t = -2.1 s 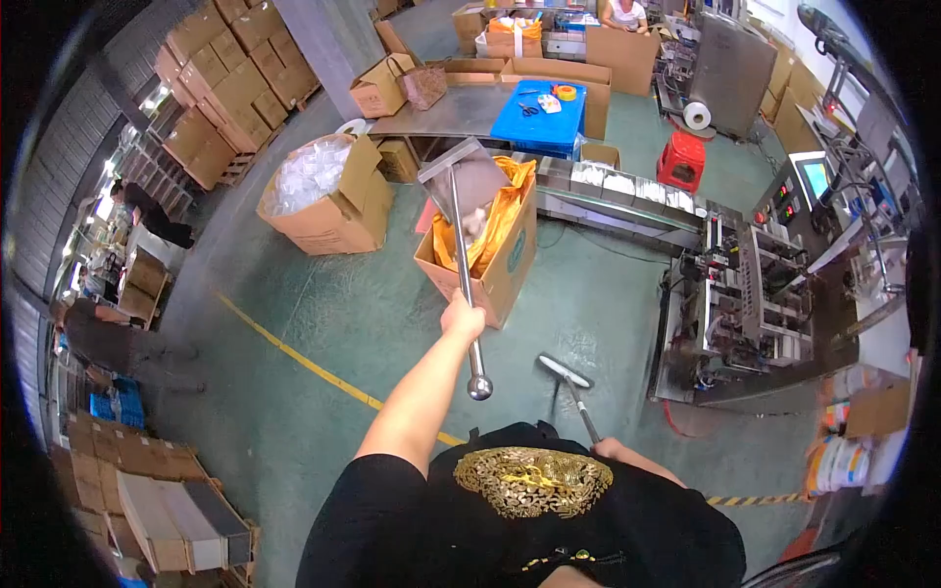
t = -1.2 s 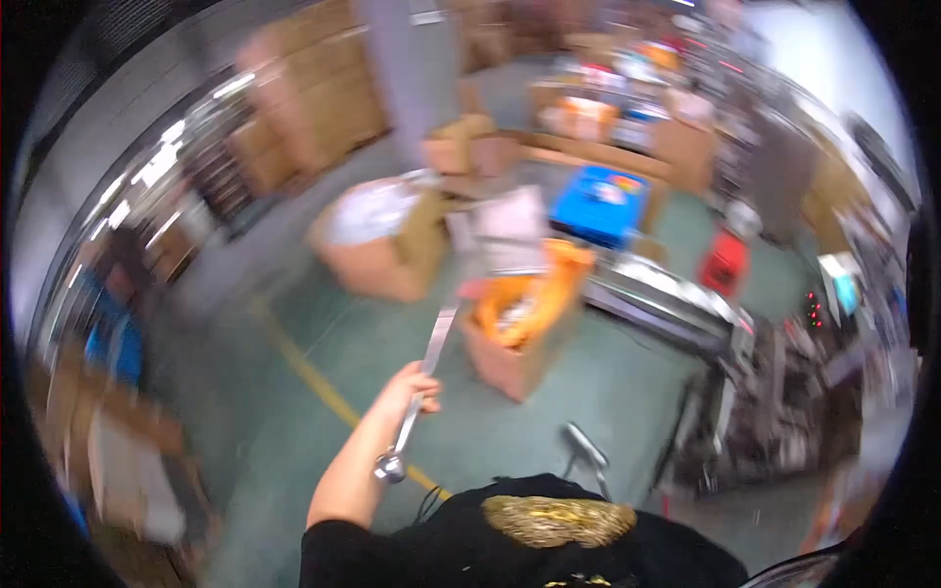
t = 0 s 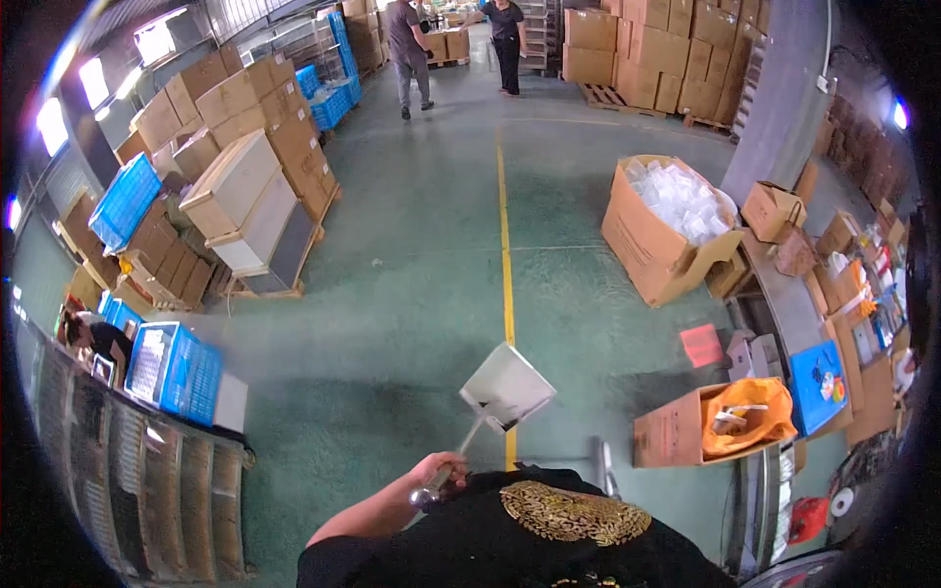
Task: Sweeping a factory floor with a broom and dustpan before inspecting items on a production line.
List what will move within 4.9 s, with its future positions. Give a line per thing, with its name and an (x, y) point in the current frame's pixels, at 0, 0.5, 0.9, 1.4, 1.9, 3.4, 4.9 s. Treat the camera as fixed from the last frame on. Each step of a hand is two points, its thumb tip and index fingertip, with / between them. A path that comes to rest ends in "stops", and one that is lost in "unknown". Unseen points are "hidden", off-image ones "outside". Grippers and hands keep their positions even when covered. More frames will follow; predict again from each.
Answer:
long-handled metal dustpan: (490, 410) (420, 319) (420, 274) (411, 185) (392, 135) (370, 116) (356, 119)
white broom with metal handle: (609, 476) (594, 334) (545, 211) (510, 164) (448, 133) (416, 126) (359, 111)
left hand: (463, 456)/(462, 464) (411, 344)/(414, 349) (407, 288)/(412, 291) (389, 190)/(391, 191) (378, 137)/(385, 139) (347, 110)/(352, 113) (355, 109)/(358, 110)
right hand: (620, 498)/(618, 502) (616, 372)/(617, 376) (574, 228)/(579, 229) (523, 173)/(523, 172) (455, 139)/(458, 135) (407, 124)/(412, 127) (376, 100)/(377, 104)

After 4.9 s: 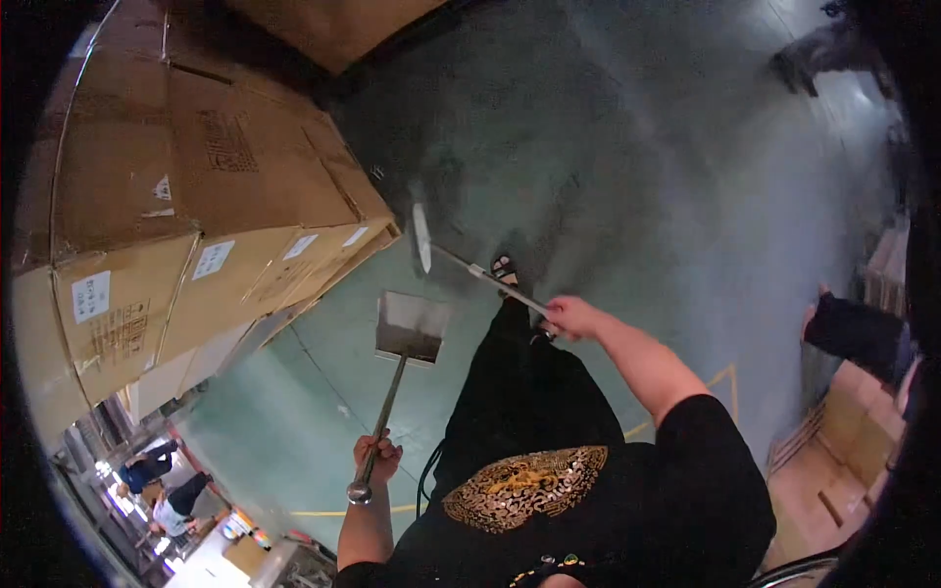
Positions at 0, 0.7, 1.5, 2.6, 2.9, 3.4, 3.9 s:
long-handled metal dustpan: (404, 356) (391, 314) (386, 291) (404, 81) outside outside outside
white broom with metal handle: (476, 270) (527, 193) (674, 185) (702, 45) outside outside (746, 29)
left hand: (371, 436)/(384, 430) (364, 410)/(375, 402) (353, 377)/(372, 372) (305, 174)/(311, 171) (377, 6)/(393, 8) outside outside
right hand: (550, 319)/(550, 311) (628, 216)/(635, 221) (750, 228)/(758, 240) (807, 101)/(817, 119) (702, 7)/(713, 23) (788, 15)/(797, 31) (826, 75)/(838, 99)

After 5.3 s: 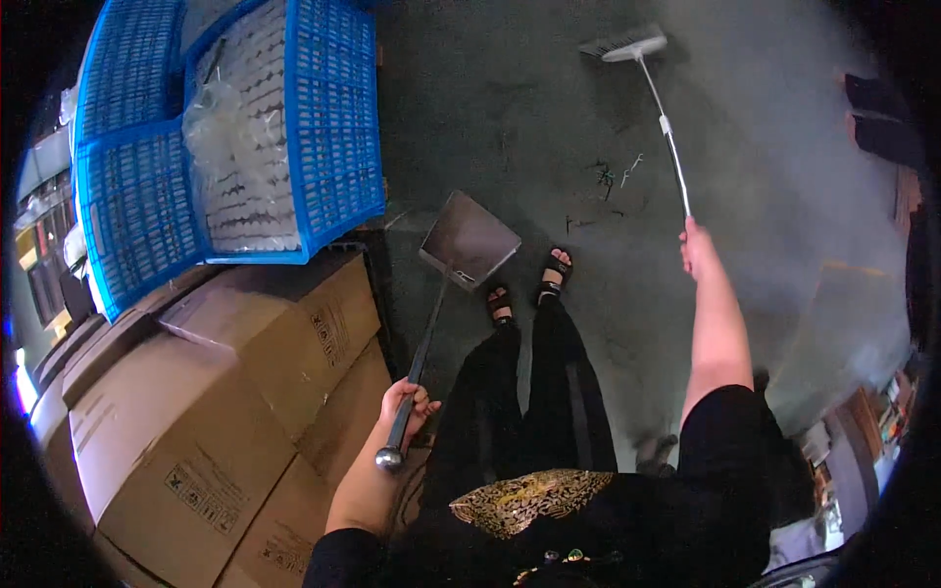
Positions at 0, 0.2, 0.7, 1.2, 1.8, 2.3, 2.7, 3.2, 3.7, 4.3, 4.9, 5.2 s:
long-handled metal dustpan: (447, 276) (438, 281) (396, 363) (410, 374) (405, 358) (413, 380) (435, 350) (483, 309) (514, 299) (549, 286) (540, 307) (532, 314)
white broom with metal handle: (665, 126) (651, 231) (493, 293) (486, 278) (458, 292) (565, 299) (646, 285) (728, 211) (661, 323) (721, 398) (639, 365) (568, 372)
pile of thin dark scraps: (612, 176) (612, 176) (612, 176) (612, 176) (612, 176) (612, 176) (612, 176) (612, 176) (612, 176) (612, 176) (612, 176) (607, 200)
left hand: (416, 384)/(420, 379) (405, 398)/(409, 393) (372, 449)/(377, 450) (381, 456)/(391, 452) (374, 454)/(374, 464) (380, 456)/(380, 466) (384, 437)/(389, 444) (420, 398)/(425, 406) (441, 369)/(439, 382) (468, 346)/(473, 328) (468, 351)/(474, 331) (474, 354)/(479, 337)
right hand: (692, 225)/(686, 245) (663, 327)/(656, 348) (594, 346)/(610, 345) (574, 320)/(593, 321) (550, 317)/(570, 311) (636, 377)/(646, 385) (651, 415)/(655, 413) (695, 293)/(705, 282) (674, 418)/(677, 399) (667, 441)/(665, 441) (574, 435)/(582, 430) (535, 462)/(545, 451)

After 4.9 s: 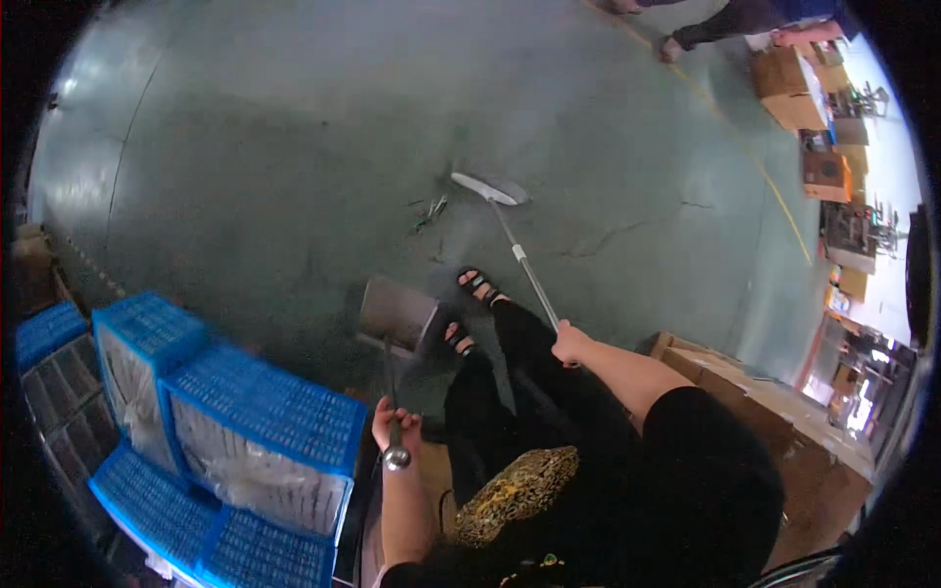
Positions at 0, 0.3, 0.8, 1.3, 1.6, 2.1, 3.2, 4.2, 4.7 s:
long-handled metal dustpan: (390, 340) (386, 350) (399, 353) (383, 344) (367, 349) (353, 372) (396, 444) (483, 477) (503, 480)
white broom with metal handle: (519, 253) (483, 331) (591, 333) (548, 338) (453, 366) (454, 251) (314, 338) (405, 417) (547, 448)
pile of thin dark scraps: (431, 215) (417, 247) (395, 305) (379, 303) (372, 318) (362, 344) (420, 390) (480, 410) (482, 386)
left hand: (389, 410)/(384, 396) (393, 408)/(389, 396) (370, 427)/(369, 414) (360, 417)/(359, 405) (356, 419)/(354, 406) (364, 450)/(359, 437) (444, 486)/(435, 480) (521, 497)/(515, 494) (531, 495)/(535, 494)
right hand: (562, 346)/(566, 334) (567, 397)/(565, 381) (623, 436)/(631, 426) (577, 430)/(581, 420) (525, 440)/(529, 428) (546, 338)/(548, 322) (396, 311)/(391, 301) (484, 386)/(478, 378) (609, 414)/(606, 404)

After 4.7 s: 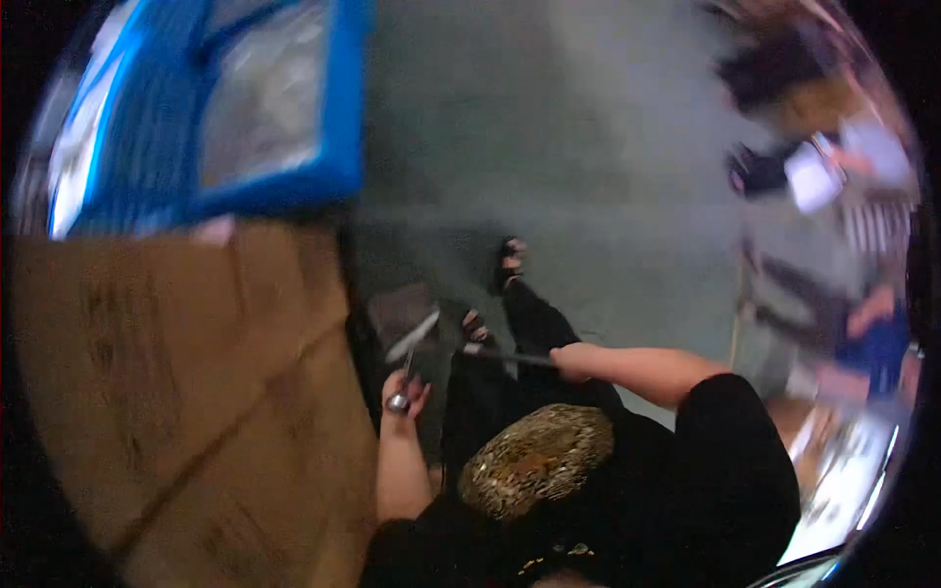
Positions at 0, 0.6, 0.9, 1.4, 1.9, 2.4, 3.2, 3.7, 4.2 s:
long-handled metal dustpan: (406, 326) (502, 319) (598, 293) (693, 296) (695, 285) (729, 263) (727, 193) (724, 198) (769, 208)
white broom with metal handle: (472, 348) (619, 340) (696, 361) (744, 333) (691, 336) (724, 327) (761, 218) (730, 237) (756, 278)
pile of thin dark scraps: (466, 289) (558, 289) (601, 288) (695, 294) (713, 276) (731, 258) (728, 194) (748, 202) (769, 211)
left hand: (401, 374)/(406, 377) (461, 355)/(452, 361) (550, 324)/(547, 329) (688, 294)/(681, 288) (691, 290)/(682, 284) (717, 271)/(716, 272) (721, 175)/(721, 176) (721, 168)/(722, 169) (767, 180)/(765, 180)
right hand: (559, 368)/(561, 362) (600, 429)/(600, 424) (652, 415)/(651, 417) (718, 357)/(717, 365) (687, 406)/(682, 401) (713, 399)/(709, 396) (749, 241)/(745, 244) (723, 265)/(718, 264) (746, 277)/(736, 282)

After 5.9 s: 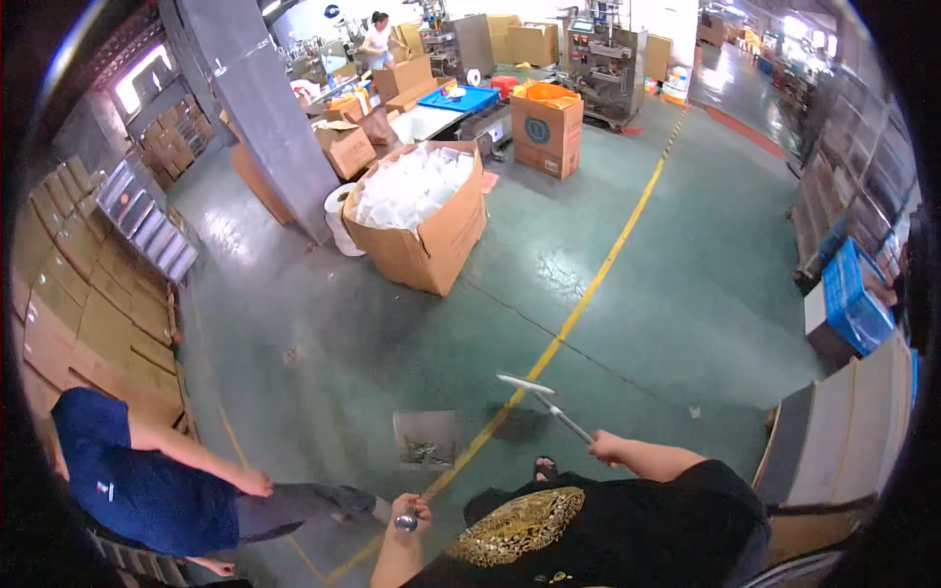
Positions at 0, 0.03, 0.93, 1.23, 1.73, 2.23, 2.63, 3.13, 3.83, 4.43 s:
long-handled metal dustpan: (423, 453) (419, 446) (347, 333) (343, 329) (358, 319) (369, 316) (354, 335) (353, 343) (481, 213) (527, 80)
white broom with metal handle: (554, 410) (545, 398) (373, 265) (378, 309) (409, 280) (404, 316) (400, 287) (401, 314) (576, 277) (604, 222)
pile of thin dark scraps: (423, 451) (419, 445) (344, 331) (340, 330) (356, 317) (350, 328) (346, 337) (346, 347) (487, 206) hidden
left hand: (419, 494)/(416, 499) (413, 488)/(412, 493) (349, 347)/(347, 347) (347, 338)/(349, 340) (356, 336)/(355, 337) (376, 329)/(375, 330) (364, 346)/(365, 348) (369, 351)/(368, 353) (449, 236)/(452, 238) (513, 96)/(511, 97)
right hand: (592, 454)/(597, 453) (584, 442)/(588, 441) (390, 280)/(394, 278) (412, 303)/(412, 302) (444, 291)/(446, 287) (444, 312)/(445, 310) (435, 294)/(436, 288) (434, 313)/(442, 311) (571, 315)/(575, 318) (599, 242)/(600, 244)

